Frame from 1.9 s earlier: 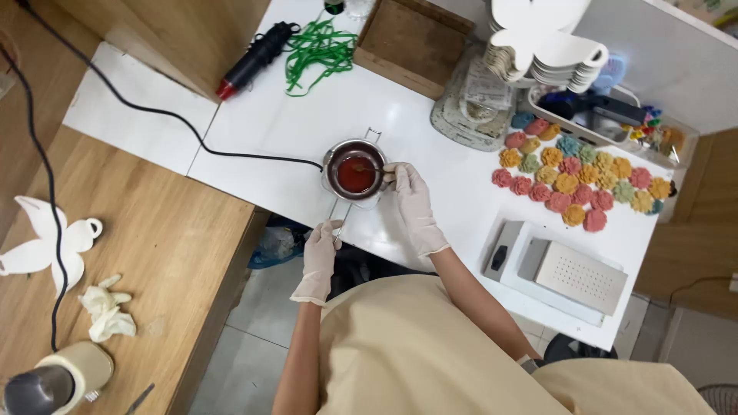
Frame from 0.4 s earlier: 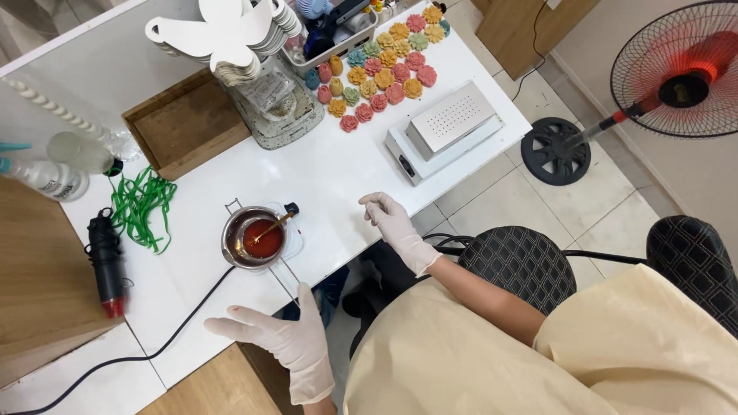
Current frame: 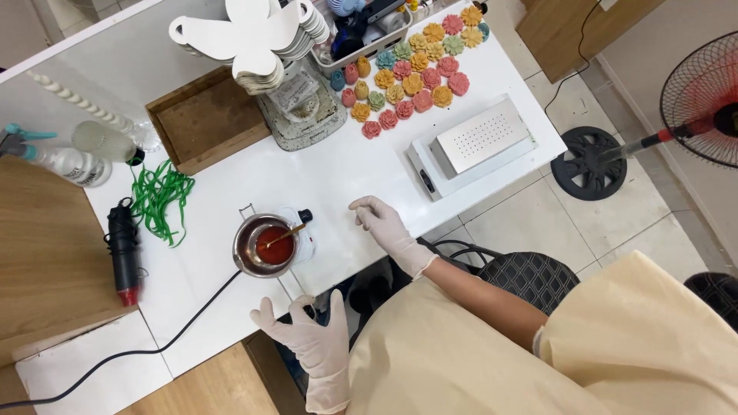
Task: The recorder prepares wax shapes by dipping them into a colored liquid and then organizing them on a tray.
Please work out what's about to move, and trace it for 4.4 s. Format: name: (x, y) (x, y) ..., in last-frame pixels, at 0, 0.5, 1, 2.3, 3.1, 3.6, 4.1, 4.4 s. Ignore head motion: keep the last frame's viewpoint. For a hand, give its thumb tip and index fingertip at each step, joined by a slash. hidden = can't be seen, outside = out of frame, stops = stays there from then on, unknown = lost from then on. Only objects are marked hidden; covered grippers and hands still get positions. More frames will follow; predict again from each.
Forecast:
pink wax flower: (405, 110) (405, 110) (405, 110) (412, 104) (334, 198) (276, 238) (271, 218) (273, 220)
left hand: (342, 296)/(311, 300) (376, 175)/(317, 154) (409, 155)/(364, 127) (402, 165)/(353, 148) (311, 237)/(314, 221) (265, 245)/(263, 230) (270, 222)/(265, 215) (271, 224)/(266, 216)
right hand: (359, 211)/(351, 210) (411, 118)/(409, 117) (413, 108)/(417, 98) (417, 111)/(423, 97) (348, 211)/(336, 185) (287, 244)/(273, 218) (276, 216)/(274, 215) (276, 212)/(273, 218)

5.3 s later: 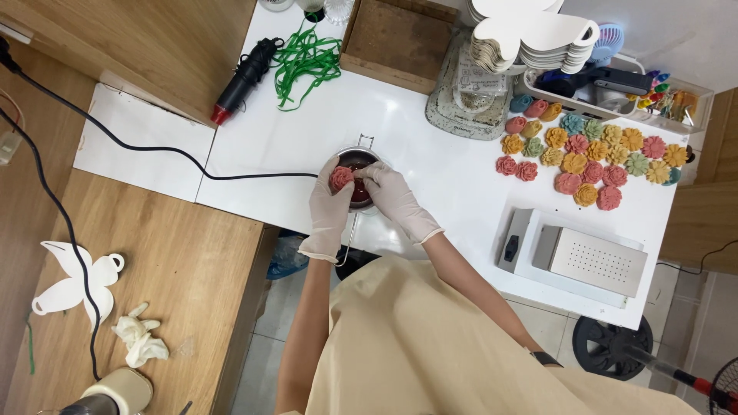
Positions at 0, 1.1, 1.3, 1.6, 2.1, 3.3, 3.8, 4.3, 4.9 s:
pink wax flower: (341, 178) (349, 172) (348, 169) (345, 163) hidden hidden (360, 173) stops
left hand: (352, 183)/(337, 158) (355, 180)/(348, 160) (348, 170)/(346, 161) (335, 162)/(340, 158) (338, 154)/(347, 163) (348, 161)/(345, 154) (349, 162)/(341, 147) (350, 180)/(349, 152) (354, 180)/(349, 157)
right hand: (366, 180)/(357, 172) (363, 172)/(353, 160) (360, 171)/(352, 159) (350, 163)/(343, 159) (351, 164)/(345, 163) (360, 166)/(355, 161) (358, 179)/(356, 168) (358, 183)/(359, 169) (357, 182)/(365, 164)

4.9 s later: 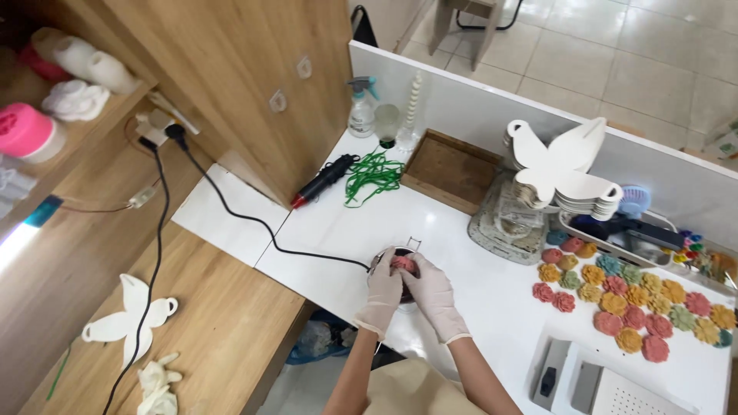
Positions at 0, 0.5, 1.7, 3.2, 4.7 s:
left hand: (394, 271)/(393, 250) (397, 269)/(396, 252) (395, 265)/(394, 260) (398, 277)/(397, 269) (399, 275)/(400, 273)
right hand: (399, 272)/(408, 258) (403, 268)/(408, 252) (403, 270)/(401, 258) (405, 277)/(403, 270) (413, 278)/(407, 272)

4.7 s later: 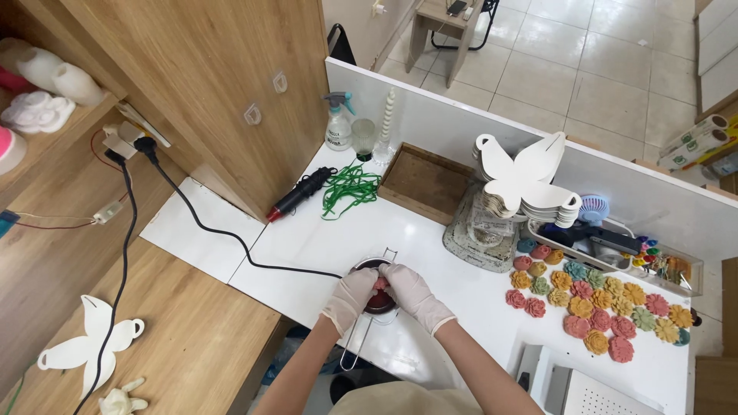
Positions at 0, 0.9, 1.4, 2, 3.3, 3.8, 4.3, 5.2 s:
right hand: (388, 288)/(382, 281) (386, 281)/(381, 278) (383, 280)/(382, 279) (387, 279)/(384, 275) (390, 280)/(385, 274) (377, 279)/(387, 275) (388, 280)/(383, 270) (386, 288)/(377, 266)

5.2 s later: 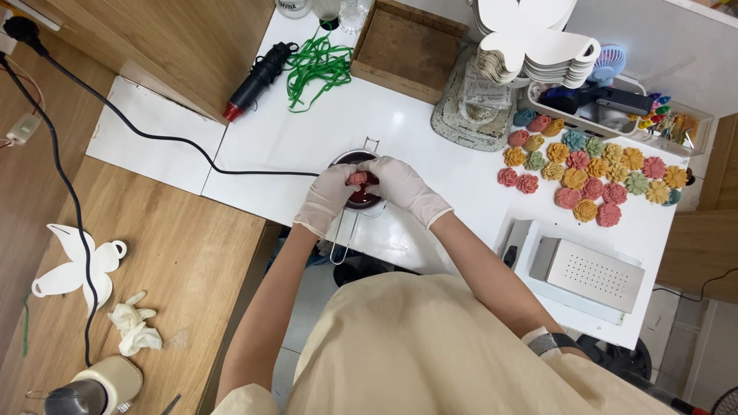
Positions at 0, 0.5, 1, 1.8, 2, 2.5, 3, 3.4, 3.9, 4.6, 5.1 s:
right hand: (371, 191)/(359, 168) (364, 189)/(367, 181) (369, 185)/(366, 179) (360, 191)/(365, 182) (362, 192)/(365, 180) (365, 191)/(365, 181) (371, 196)/(359, 175) (371, 191)/(366, 176) (364, 192)/(364, 178) stops

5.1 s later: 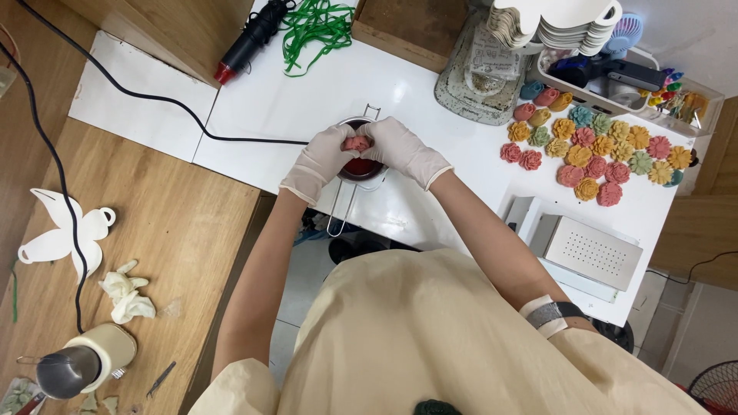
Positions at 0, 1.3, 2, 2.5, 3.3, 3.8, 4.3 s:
pink wax flower: (357, 143) (342, 149) (344, 143) (345, 152) (345, 150) hidden hidden
left hand: (356, 151)/(354, 140) (342, 149)/(336, 145) (337, 138)/(343, 130) (338, 139)/(344, 142) (356, 132)/(365, 148) (355, 129)/(361, 145) (362, 128)/(366, 142)
right hand: (363, 157)/(357, 146) (376, 149)/(360, 140) (362, 155)/(356, 148) (354, 170)/(365, 143) (335, 149)/(354, 133) (343, 143)/(354, 130) (354, 148)/(359, 136)

